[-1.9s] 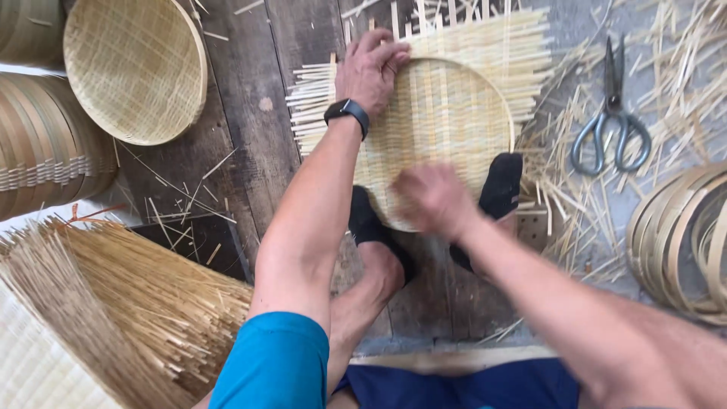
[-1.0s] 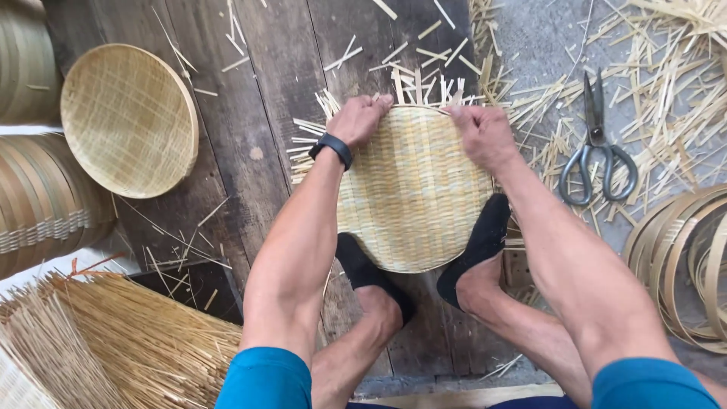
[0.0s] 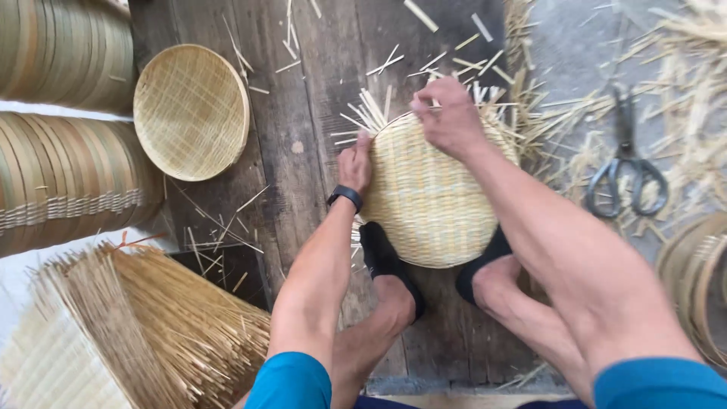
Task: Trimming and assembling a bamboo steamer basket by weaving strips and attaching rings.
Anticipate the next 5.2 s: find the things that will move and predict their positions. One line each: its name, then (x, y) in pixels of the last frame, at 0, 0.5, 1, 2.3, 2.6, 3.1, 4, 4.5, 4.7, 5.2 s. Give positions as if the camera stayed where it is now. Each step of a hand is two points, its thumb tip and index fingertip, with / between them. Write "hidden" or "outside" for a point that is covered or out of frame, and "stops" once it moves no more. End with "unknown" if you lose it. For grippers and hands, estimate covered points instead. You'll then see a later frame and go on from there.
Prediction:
round woven bamboo tray: (435, 187) (423, 161) (420, 156) (456, 190) (443, 186) (449, 183) (449, 187) (451, 188) stops
large metal scissors: (626, 157) (626, 157) (626, 157) (634, 163) (523, 189) (550, 168) (545, 156) (531, 143) (533, 148) (527, 144)
left hand: (362, 127)/(369, 148) (357, 158)/(354, 159) (317, 177)/(335, 170) (445, 232)/(479, 158) (465, 216)/(426, 150) (492, 192)/(437, 146) (484, 214)/(455, 145) (476, 226)/(469, 153) (470, 231)/(472, 160) (460, 231)/(481, 171)
right hand: (419, 106)/(430, 104) (590, 159)/(588, 160) (526, 167)/(527, 169) (586, 202)/(599, 195) (508, 202)/(518, 211) (545, 190)/(583, 178) (559, 161)/(578, 161) (543, 158)/(571, 151) (558, 155)/(575, 150) (557, 151)/(571, 143)

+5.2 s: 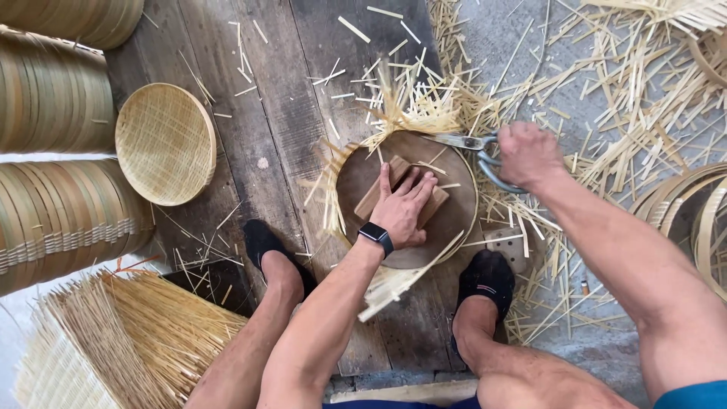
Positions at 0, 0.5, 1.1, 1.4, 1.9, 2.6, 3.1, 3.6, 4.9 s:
large metal scissors: (479, 144) (484, 148) (494, 145) (460, 151) (463, 155) (482, 150) (496, 159) (500, 143) (483, 139)
bunch of bamboo offcuts: (420, 111) (420, 111) (474, 107) (493, 116) (518, 120) (523, 120) (513, 131) (513, 126) (507, 124)
left hand: (422, 234)/(432, 175) (413, 230)/(437, 187) (418, 228)/(422, 191) (417, 162)/(358, 194) (436, 179)/(366, 179) (441, 197)/(376, 171) (443, 215)/(393, 164) (434, 232)/(407, 164) (406, 231)/(427, 188)
right hand: (507, 147)/(520, 138) (507, 145)/(520, 138) (502, 154)/(522, 149) (477, 156)/(499, 134) (488, 156)/(505, 148) (483, 167)/(511, 137) (505, 156)/(521, 149) (517, 160)/(541, 154) (507, 141)/(515, 142)

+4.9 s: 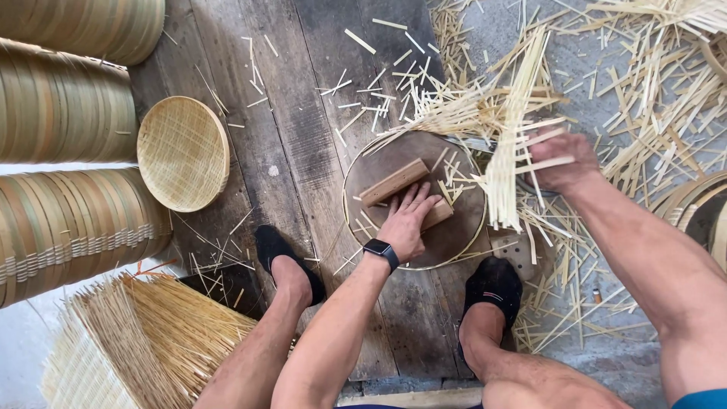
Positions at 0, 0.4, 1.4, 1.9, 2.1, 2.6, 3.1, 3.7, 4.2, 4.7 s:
round woven bamboo tray: (415, 199) (409, 208) (414, 211) (415, 212) (411, 211) (409, 214) (409, 210) (410, 199) (422, 206) (415, 206)
round dark wooden mold: (415, 199) (409, 208) (414, 211) (415, 212) (411, 211) (409, 214) (409, 210) (410, 199) (422, 207) (415, 206)
large metal scissors: (491, 147) (475, 153) (466, 148) (634, 83) (557, 202) (548, 126) (533, 140) (588, 272) (609, 291) (609, 291)
bunch of bamboo offcuts: (509, 131) (494, 135) (476, 132) (659, 9) (697, 25) (697, 25) (697, 25) hidden hidden hidden
left hand: (415, 238)/(436, 196) (407, 237)/(433, 206) (398, 242)/(428, 236) (403, 252)/(428, 239) (403, 254)/(426, 242) (405, 261)/(425, 244) (405, 259)/(423, 244) (418, 159)/(417, 145) (448, 146)/(440, 139) (369, 149)/(364, 152)
right hand: (515, 148)/(523, 149) (501, 154)/(517, 153) (495, 145)/(499, 125) (598, 89)/(615, 102) (566, 205)/(578, 200) (533, 132)/(548, 132) (515, 161)/(539, 169) (567, 290)/(586, 282) (474, 204)/(480, 199) (475, 220)/(485, 212)

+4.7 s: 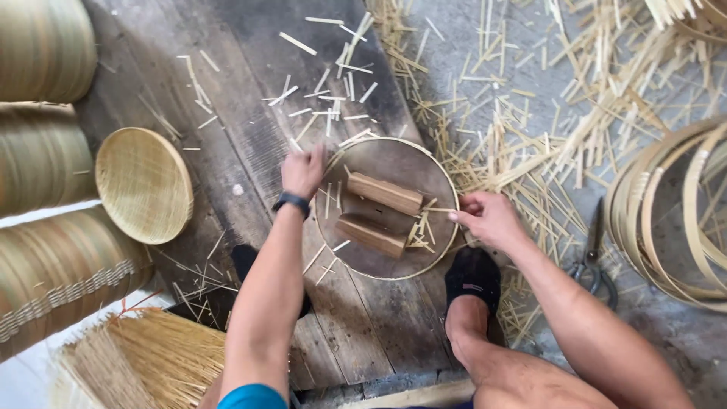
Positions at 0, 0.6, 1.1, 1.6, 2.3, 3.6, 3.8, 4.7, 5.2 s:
round woven bamboo tray: (386, 208) (390, 216) (389, 206) (392, 201) (355, 181) (353, 184) (364, 182) (129, 204) (139, 205)
round dark wooden mold: (386, 208) (390, 216) (390, 205) (393, 200) (380, 202) (428, 223) (426, 241) (400, 194) (413, 186)
left hand: (334, 153)/(330, 156) (325, 203)/(320, 205) (334, 238)/(337, 239) (388, 264)/(390, 260) (336, 258)/(321, 216) (252, 169)/(274, 168) (285, 159)/(286, 151) (191, 240)/(188, 223) (195, 230)/(188, 217)
right hand: (451, 212)/(461, 202) (456, 223)/(461, 221) (458, 214)/(463, 215) (450, 233)/(450, 232) (361, 237)/(381, 191) (443, 237)/(435, 240) (438, 259)/(436, 266) (458, 253)/(454, 258) (468, 248)/(467, 255)

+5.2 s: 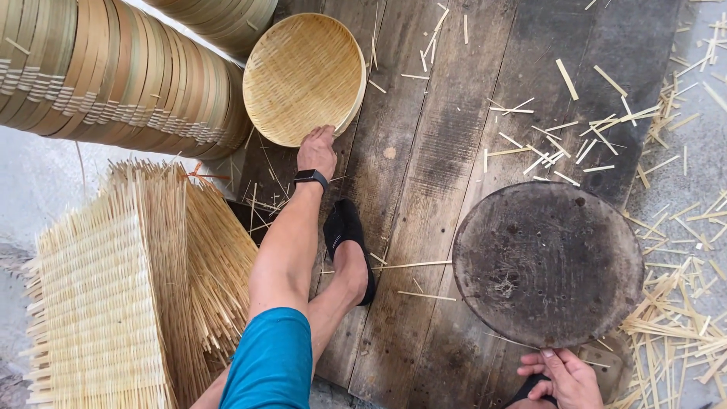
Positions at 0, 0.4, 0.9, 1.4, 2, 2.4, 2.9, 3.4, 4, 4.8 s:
round dark wooden mold: (548, 264) (557, 256) (554, 252) (555, 251) (553, 256) (535, 260) (532, 262) hidden hidden hidden
square woven bamboo mat: (93, 312) (93, 312) (77, 360) (92, 345) (110, 354) outside (350, 322) (562, 285) (563, 278) (557, 269)
square woven bamboo mat: hidden hidden hidden hidden hidden (160, 262) (179, 293) stops
left hand: (327, 141)/(331, 125) (230, 197)/(176, 150) (120, 273)/(107, 274) (187, 303)/(147, 288) (116, 301)/(102, 285) (188, 225)/(188, 206) (336, 294)/(360, 274) (491, 352)/(515, 338) (459, 251)/(449, 237) (508, 346)/(488, 347)
right hand: (548, 350)/(536, 353) (556, 343)/(543, 341) (556, 344)/(541, 340) (560, 344)/(544, 342) (555, 349)/(538, 345) (547, 354)/(531, 350) (576, 352)/(556, 349) (633, 327)/(626, 309) (629, 327)/(632, 312) (620, 324)/(631, 316)

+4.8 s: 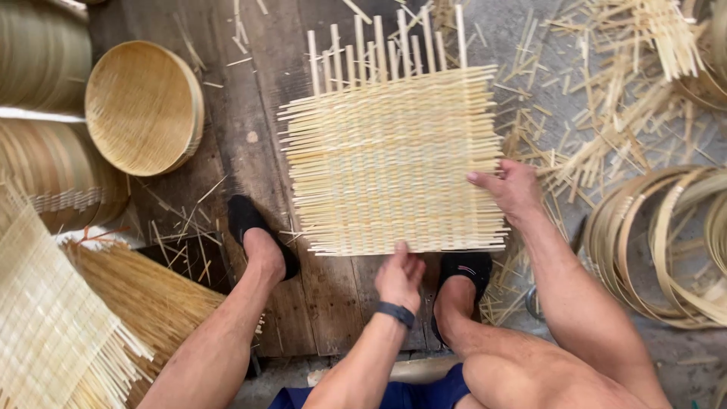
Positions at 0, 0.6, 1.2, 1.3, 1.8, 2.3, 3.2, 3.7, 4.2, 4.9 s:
square woven bamboo mat: (392, 159) (385, 141) (400, 157) stops
thin bamboo ring: hidden outside outside outside outside (497, 173) (406, 171) (374, 178) (384, 162) (398, 169)
left hand: (407, 244)/(398, 254) (387, 232)/(391, 227) (412, 247)/(412, 247) (421, 256)/(417, 254) (511, 274)/(501, 239) (317, 136)/(340, 123) (293, 142)/(308, 155) (285, 141)/(299, 159) (325, 165)/(319, 155) (331, 178)/(324, 171)
right hand: (467, 178)/(477, 169) (674, 282)/(676, 279) outside outside outside (660, 99)/(611, 99) (549, 109)/(519, 127) (518, 114)/(505, 134) (472, 145)/(479, 136) (475, 149)/(482, 144)

